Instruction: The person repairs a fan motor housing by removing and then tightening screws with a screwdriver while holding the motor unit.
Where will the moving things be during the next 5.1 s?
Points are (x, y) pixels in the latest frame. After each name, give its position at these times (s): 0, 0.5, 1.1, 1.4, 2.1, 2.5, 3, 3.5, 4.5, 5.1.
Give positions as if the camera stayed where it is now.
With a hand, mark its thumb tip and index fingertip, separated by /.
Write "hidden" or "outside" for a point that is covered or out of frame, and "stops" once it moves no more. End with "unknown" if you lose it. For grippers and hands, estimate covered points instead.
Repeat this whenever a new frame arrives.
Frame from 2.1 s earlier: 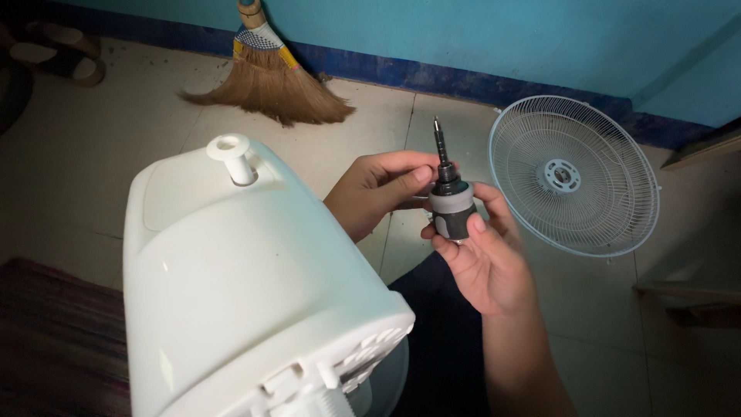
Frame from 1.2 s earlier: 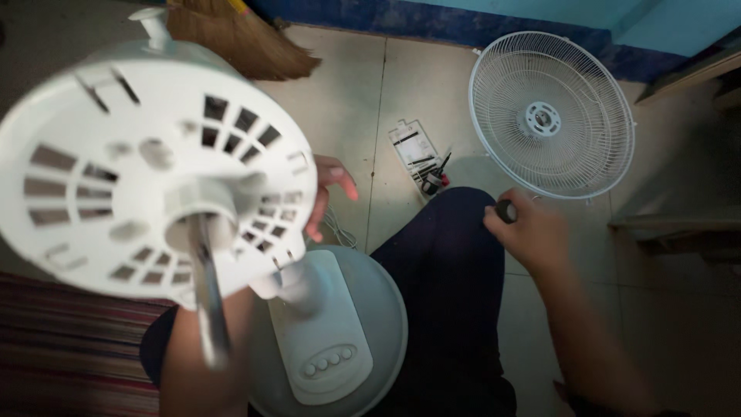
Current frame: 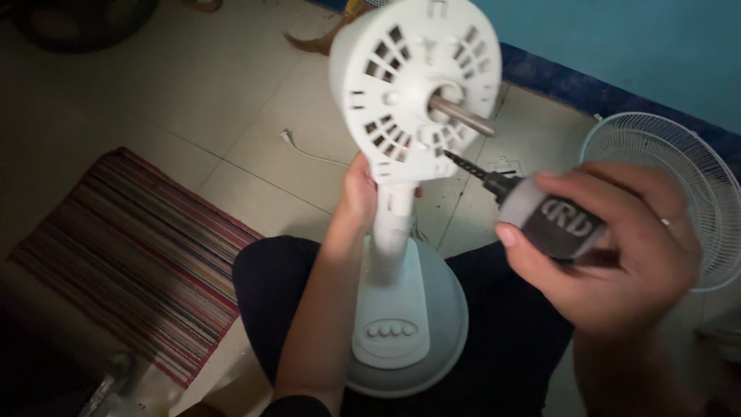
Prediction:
white desk fan without blades: (399, 162) (404, 167) (408, 184) (398, 200) (337, 205) (328, 207) (368, 205) (371, 210) (396, 206) (402, 208)
black and grey stubby screwdriver: (530, 206) (488, 182) (626, 187) (659, 188) hidden hidden hidden hidden hidden hidden
left hand: (376, 149)/(414, 150) (368, 146)/(394, 129) (351, 161)/(382, 142) (352, 176)/(386, 155) (310, 209)/(339, 196) (320, 209)/(346, 199) (329, 206)/(354, 199) (344, 188)/(367, 182) (352, 181)/(376, 173) (364, 196)/(383, 189)
right hand: (508, 218)/(556, 181) (458, 201)/(501, 150) (607, 260)/(652, 226) (706, 179)/(700, 160) (544, 189)/(545, 186) (532, 194)/(531, 193) (537, 202)/(537, 200) (536, 208)/(529, 206) (535, 203)/(531, 204) (536, 202)/(536, 204)

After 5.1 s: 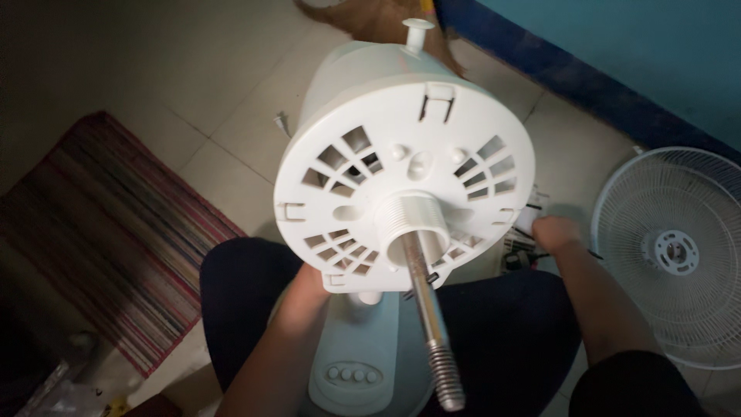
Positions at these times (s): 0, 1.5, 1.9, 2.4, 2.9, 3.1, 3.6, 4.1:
white desk fan without blades: (376, 249) (384, 226) (378, 229) (382, 227) (376, 227) (380, 226) (383, 228) (387, 231)
black and grey stubby screwdriver: hidden (478, 339) (457, 339) (479, 306) (425, 382) (444, 371) (647, 383) outside
small metal screw: hidden hidden (391, 247) (409, 232) (403, 231) (401, 231) (401, 231) (408, 242)
left hand: (335, 228)/(360, 218) (327, 196)/(389, 184) (324, 196)/(391, 190) (324, 197)/(396, 193) (322, 196)/(386, 178) (325, 196)/(384, 179) (328, 200)/(386, 186) (329, 203)/(387, 186)
right hand: (540, 232)/(540, 232) (402, 293)/(407, 273) (379, 293)/(380, 282) (411, 270)/(430, 256) (380, 326)/(354, 277) (394, 322)/(381, 297) (617, 379)/(635, 360) outside

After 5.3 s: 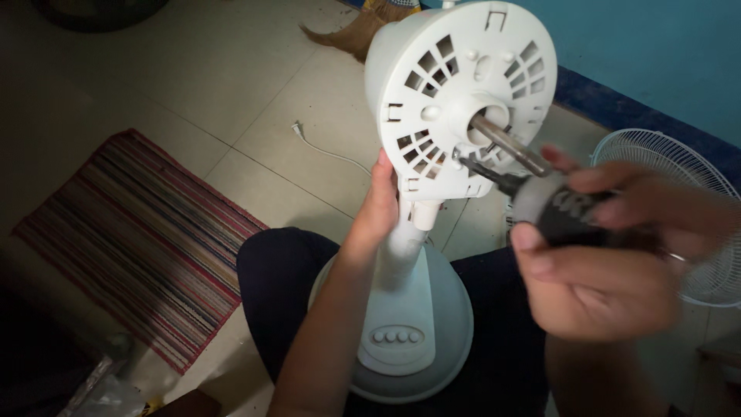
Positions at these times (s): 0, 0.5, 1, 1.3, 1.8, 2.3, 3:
black and grey stubby screwdriver: (542, 200) (545, 199) (530, 208) (529, 224) (556, 222) (551, 215) (547, 218)
small metal screw: (456, 155) (464, 158) (457, 154) (461, 159) (466, 168) (465, 168) (472, 157)
right hand: (507, 232)/(540, 275) (509, 221)/(535, 266) (499, 227)/(517, 250) (498, 241)/(519, 256) (523, 245)/(549, 250) (518, 242)/(543, 242) (518, 245)/(527, 252)

